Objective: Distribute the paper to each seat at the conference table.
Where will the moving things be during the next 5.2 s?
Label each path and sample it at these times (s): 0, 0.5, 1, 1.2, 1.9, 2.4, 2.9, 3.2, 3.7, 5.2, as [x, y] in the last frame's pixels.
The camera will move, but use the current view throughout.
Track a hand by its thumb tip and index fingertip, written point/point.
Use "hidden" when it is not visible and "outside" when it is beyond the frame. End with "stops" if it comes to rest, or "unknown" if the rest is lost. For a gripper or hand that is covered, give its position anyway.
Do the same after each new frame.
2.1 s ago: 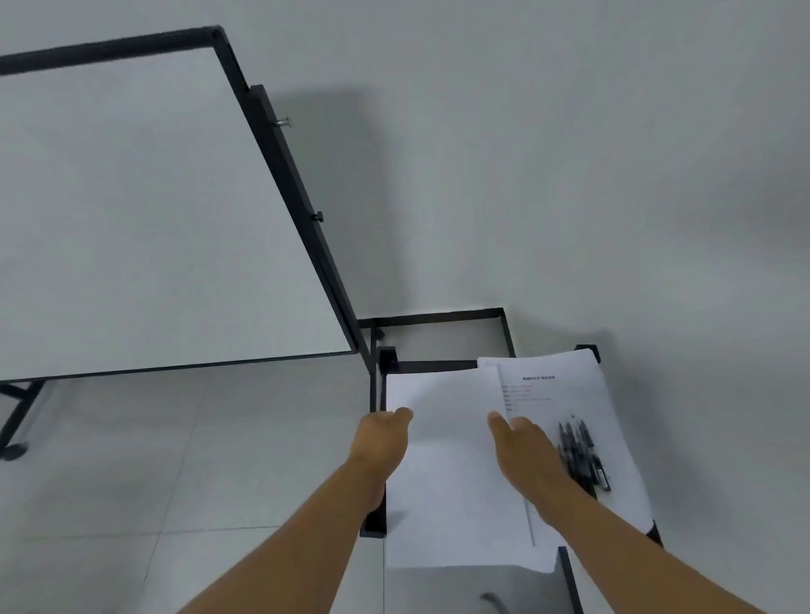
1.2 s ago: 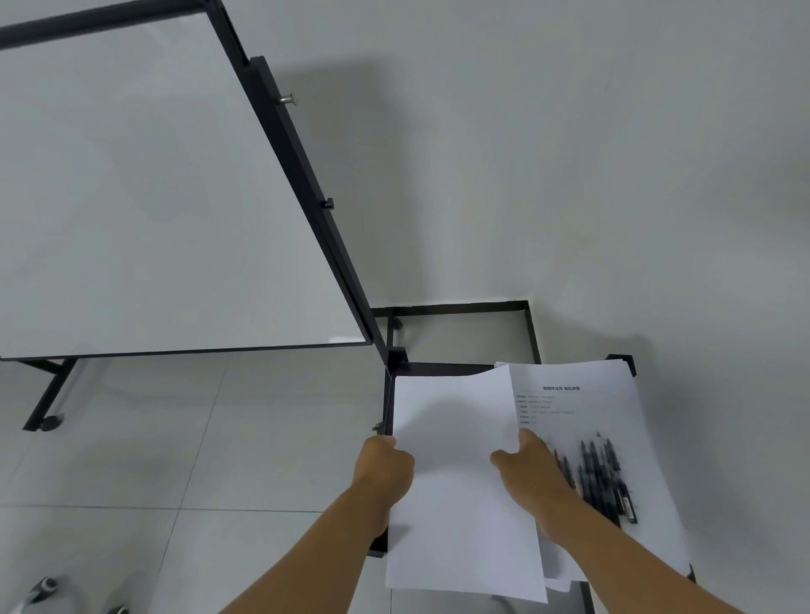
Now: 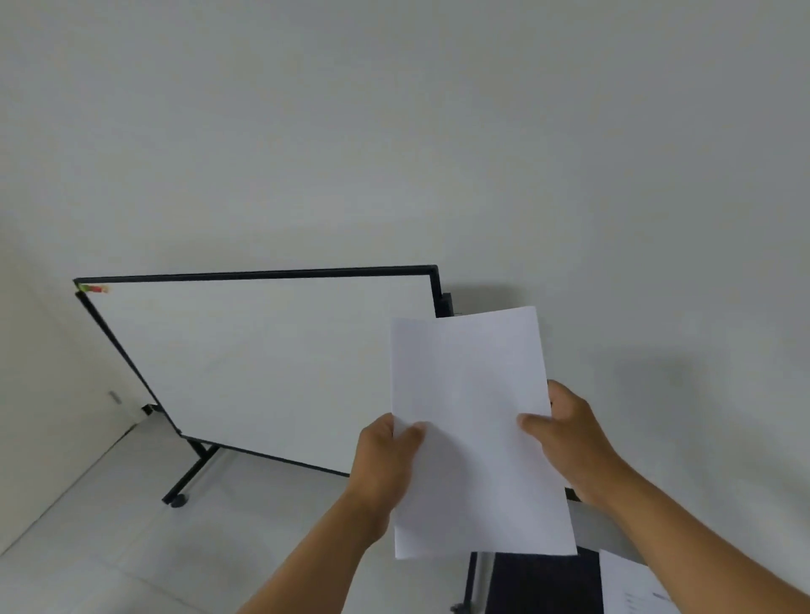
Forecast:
stack of white paper: [476, 433] [189, 368] outside outside outside outside outside outside outside outside
left hand: [418, 427]/[421, 438] [129, 389]/[136, 406] outside outside outside outside outside outside outside outside
right hand: [526, 421]/[513, 394] [274, 347]/[250, 330] outside outside outside outside outside outside outside outside

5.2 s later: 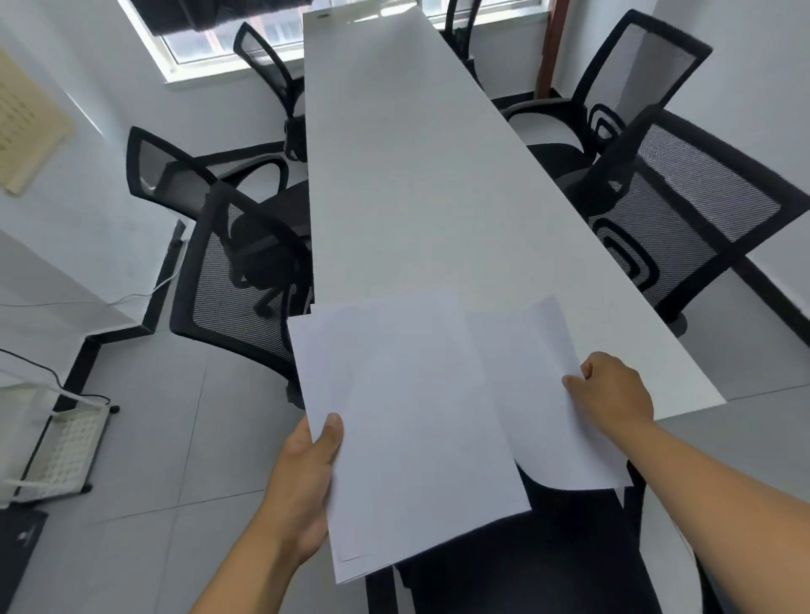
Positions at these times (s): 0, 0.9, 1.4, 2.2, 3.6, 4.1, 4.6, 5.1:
stack of white paper: [402, 430] [446, 424] [319, 429] [87, 291] [267, 145] [317, 192] [337, 218] [349, 184]
white paper sheet: [547, 395] [555, 437] stops
white paper sheet: hidden hidden hidden hidden hidden hidden [359, 288] [375, 298]
left hand: [337, 413]/[354, 400] [359, 405]/[374, 388] [218, 402]/[250, 381] [26, 251]/[63, 243] [261, 101]/[277, 109] [323, 148]/[335, 162] [347, 178]/[355, 190] [352, 147]/[360, 161]
right hand: [574, 380]/[589, 388] [500, 368]/[531, 404] [386, 373]/[393, 372] [136, 258]/[157, 260] [305, 153]/[306, 149] [350, 213]/[339, 220] [367, 268]/[353, 269] [379, 293]/[366, 292]

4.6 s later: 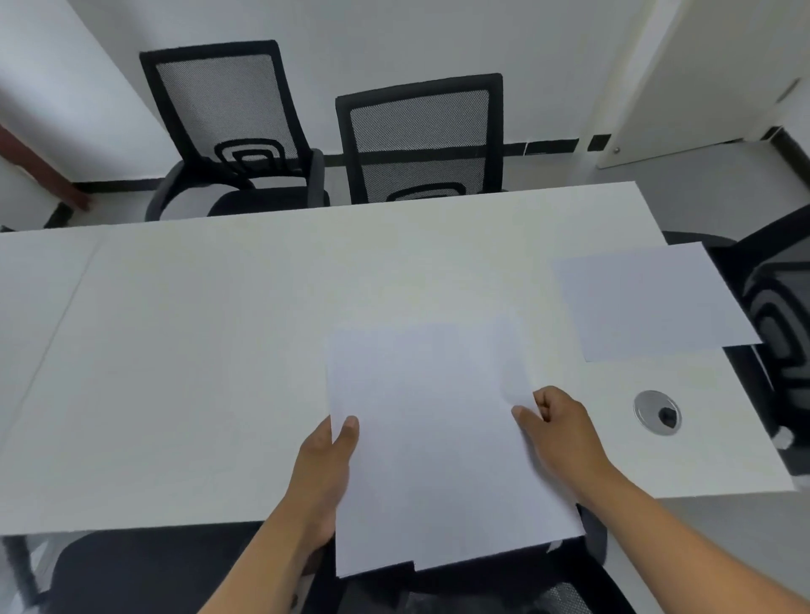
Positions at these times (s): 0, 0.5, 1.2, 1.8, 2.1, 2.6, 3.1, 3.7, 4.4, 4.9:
stack of white paper: [428, 446] [375, 414] [421, 427] [383, 428] [327, 472] outside hidden outside outside [25, 498]
white paper sheet: [509, 437] [497, 425] [517, 424] [511, 380] stops
left hand: [352, 418]/[369, 411] [307, 394]/[325, 390] [350, 402]/[368, 396] [298, 402]/[322, 389] [215, 450]/[248, 425] outside unknown
right hand: [521, 410]/[547, 422] [534, 406]/[547, 419] [529, 398]/[555, 399] [434, 401]/[441, 402] [387, 434]/[435, 444] outside outside outside outside [114, 469]/[109, 495]

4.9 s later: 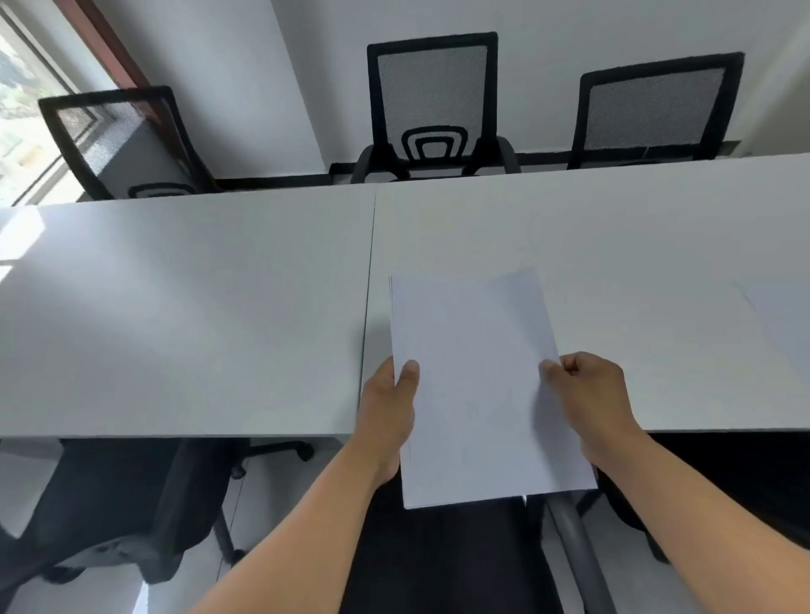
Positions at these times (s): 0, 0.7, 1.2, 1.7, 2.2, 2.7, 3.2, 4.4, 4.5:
stack of white paper: [481, 386] [417, 373] [437, 381] [458, 388] [470, 486] hidden outside outside outside
white paper sheet: hidden [543, 374] [545, 374] hidden hidden hidden [520, 331] stops
left hand: [410, 363]/[427, 353] [348, 350]/[367, 343] [367, 357]/[386, 352] [376, 359]/[399, 350] [315, 439]/[360, 415] unknown
right hand: [549, 366]/[559, 387] [576, 360]/[577, 371] [557, 355]/[576, 360] [509, 355]/[536, 388] [562, 437]/[604, 461] unknown

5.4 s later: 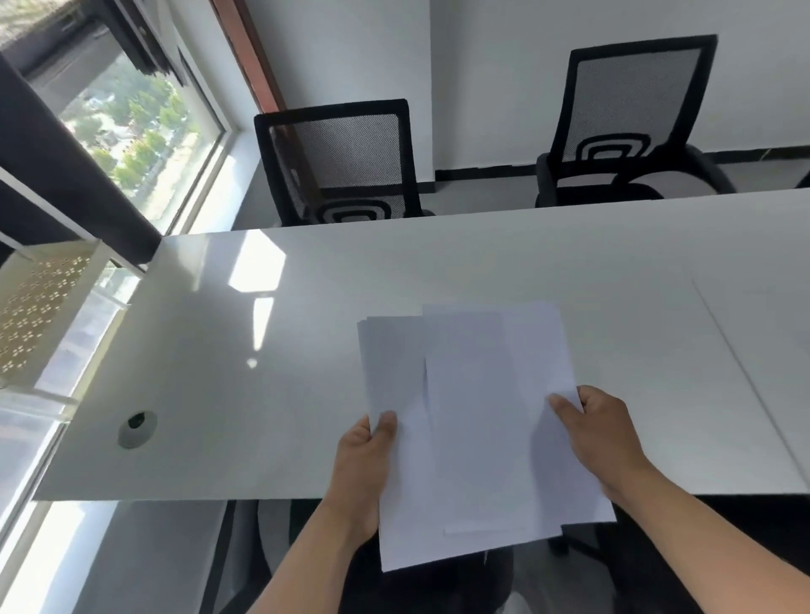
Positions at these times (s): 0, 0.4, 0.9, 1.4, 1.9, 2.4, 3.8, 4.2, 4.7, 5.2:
stack of white paper: [443, 441] [485, 420] [507, 414] [504, 412] [458, 409] [375, 422] [260, 426] [235, 422] [253, 418] [289, 414]
white paper sheet: [513, 418] [592, 402] [623, 410] [601, 408] stops
white paper sheet: hidden hidden hidden hidden hidden hidden [392, 426] [370, 420] [371, 442] hidden
left hand: [389, 413]/[409, 421] [429, 400]/[443, 404] [448, 392]/[461, 397] [442, 391]/[458, 393] [388, 384]/[408, 387] [301, 398]/[322, 404] [194, 412]/[220, 411] [180, 410]/[206, 406] [196, 404]/[223, 399] [220, 390]/[252, 392]
right hand: [551, 397]/[582, 419] [626, 383]/[649, 403] [662, 394]/[680, 402] [631, 381]/[651, 380] [514, 351]/[545, 377] [433, 360]/[434, 378] [413, 403]/[411, 414] [398, 393]/[398, 407] [367, 379]/[380, 389] [334, 369]/[345, 395]

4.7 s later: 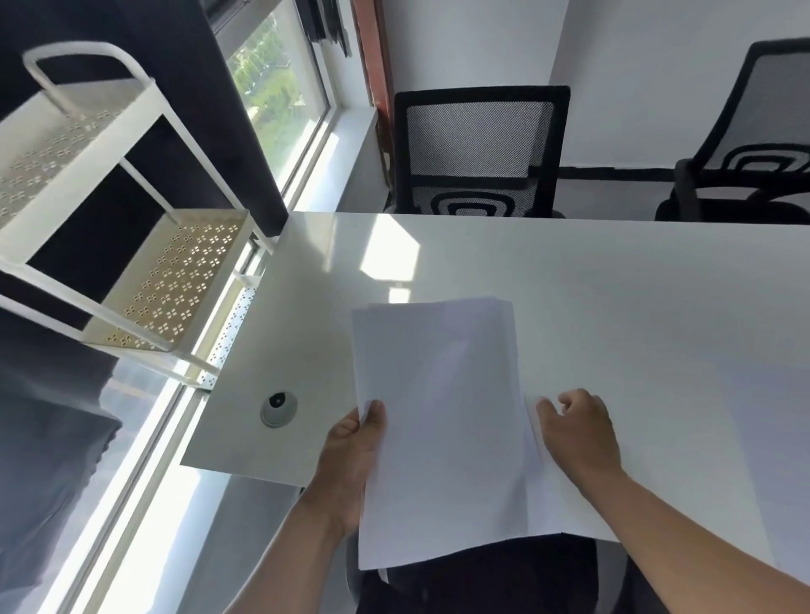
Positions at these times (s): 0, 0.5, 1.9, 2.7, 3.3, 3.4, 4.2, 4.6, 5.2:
stack of white paper: [440, 428] [488, 432] hidden hidden hidden hidden hidden hidden hidden
left hand: [382, 403]/[405, 401] [418, 395]/[442, 399] unknown

